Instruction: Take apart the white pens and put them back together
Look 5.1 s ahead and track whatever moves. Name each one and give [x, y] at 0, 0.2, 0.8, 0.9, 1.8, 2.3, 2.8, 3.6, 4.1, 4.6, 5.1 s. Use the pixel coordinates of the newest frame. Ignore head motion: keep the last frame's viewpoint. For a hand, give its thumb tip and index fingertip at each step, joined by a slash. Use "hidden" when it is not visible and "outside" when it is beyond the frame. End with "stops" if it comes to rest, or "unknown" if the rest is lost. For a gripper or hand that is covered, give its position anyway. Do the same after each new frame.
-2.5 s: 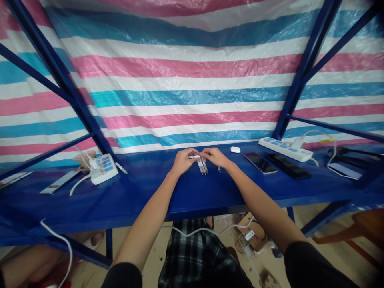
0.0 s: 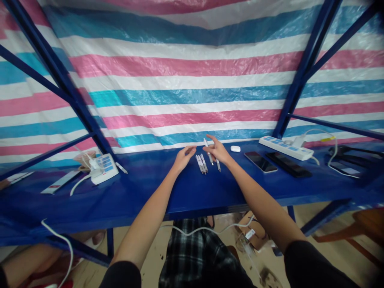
white pen with grey grip: [209, 151] [213, 159] [213, 165] stops
white pen with grey grip: [204, 163] [204, 163] [204, 163] [203, 162] [199, 153] [200, 155] [198, 154] [199, 154] [199, 154] [194, 154] [190, 154]
left hand: [196, 150]/[197, 148] [203, 162]/[203, 161] [203, 164]/[203, 163] [203, 164]/[203, 163] [200, 154]/[200, 151] [201, 155]/[201, 155] [199, 155]/[199, 153] [198, 156]/[199, 154] [198, 156]/[199, 155] [196, 155]/[200, 152] [194, 155]/[195, 154]
right hand: [203, 149]/[205, 136] [208, 157]/[209, 149] [205, 161]/[207, 162] [204, 162]/[208, 163] [200, 152]/[202, 155] [200, 151]/[203, 158] [200, 152]/[200, 151] [200, 155]/[200, 150] [200, 156]/[199, 151] [204, 155]/[203, 151] [205, 154]/[203, 150]

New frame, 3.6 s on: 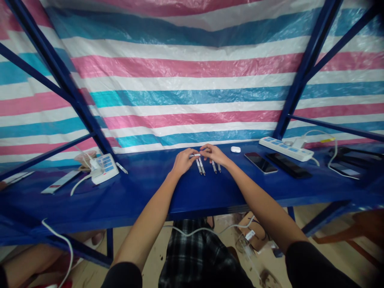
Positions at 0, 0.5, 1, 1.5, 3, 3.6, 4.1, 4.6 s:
white pen with grey grip: [199, 154] [200, 155] [194, 155] [191, 155] stops

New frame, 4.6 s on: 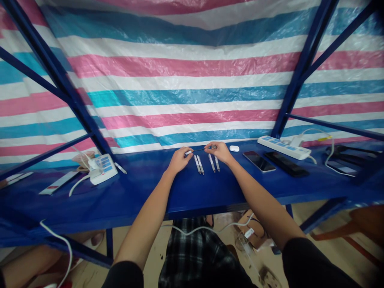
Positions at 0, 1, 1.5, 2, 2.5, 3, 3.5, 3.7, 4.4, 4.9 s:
white pen with grey grip: [189, 153] [190, 154] [193, 156] [191, 154] [190, 154] [191, 154] [197, 154] stops
right hand: [204, 150]/[205, 149] [206, 150]/[207, 149] [200, 154]/[200, 154] [209, 144]/[209, 144] [205, 149]/[203, 149] [204, 152]/[205, 149] [201, 156]/[201, 152] [200, 155]/[200, 152] [199, 156]/[199, 155] [198, 155]/[200, 157]

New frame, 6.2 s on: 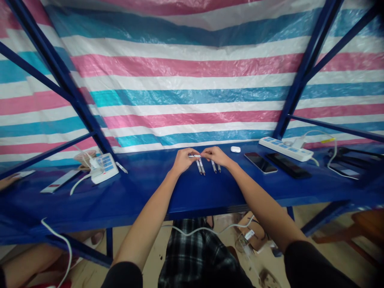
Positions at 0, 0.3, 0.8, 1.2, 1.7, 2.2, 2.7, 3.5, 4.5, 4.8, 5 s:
white pen with grey grip: [199, 156] [198, 155] [200, 155] [199, 155] [202, 155] [207, 155] [211, 164] stops
white pen with grey grip: [202, 166] [202, 166] [202, 166] [202, 166] [202, 166] [202, 166] [202, 166] [204, 157] [200, 153] stops
left hand: [200, 157]/[200, 155] [199, 156]/[199, 154] [200, 155]/[201, 153] [194, 147]/[193, 141] [195, 147]/[195, 143] [198, 154]/[199, 151] [201, 163]/[200, 163] [199, 158]/[201, 148] [200, 155]/[202, 158] [199, 155]/[201, 155] [199, 155]/[200, 154]
right hand: [201, 155]/[202, 159] [201, 156]/[200, 157] [202, 153]/[202, 158] [198, 158]/[194, 156] [199, 156]/[196, 141] [202, 150]/[202, 138] [204, 159]/[204, 158] [202, 161]/[206, 161] [201, 152]/[205, 160] [201, 153]/[201, 155] [201, 154]/[202, 150]

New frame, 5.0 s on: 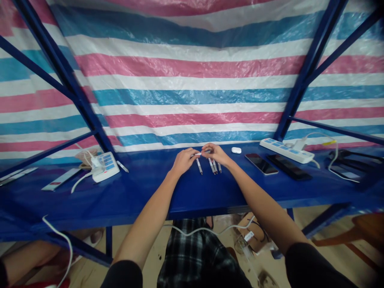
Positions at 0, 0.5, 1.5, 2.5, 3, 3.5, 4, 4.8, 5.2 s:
white pen with grey grip: [200, 154] [201, 154] [200, 155] [192, 155] [191, 154] [191, 154] [191, 154] [192, 154] [195, 155]

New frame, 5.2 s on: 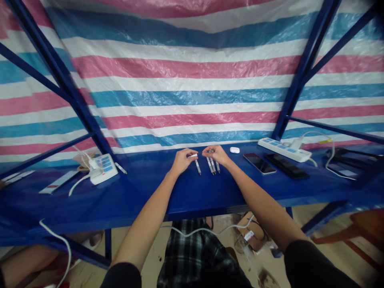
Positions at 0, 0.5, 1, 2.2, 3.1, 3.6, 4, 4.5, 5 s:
right hand: [202, 154]/[203, 154] [208, 146]/[203, 148] [206, 154]/[205, 150] [200, 158]/[200, 155] [199, 156]/[201, 161] [199, 156]/[200, 158] [199, 154]/[202, 160] [199, 156]/[201, 160] [199, 158]/[200, 160]

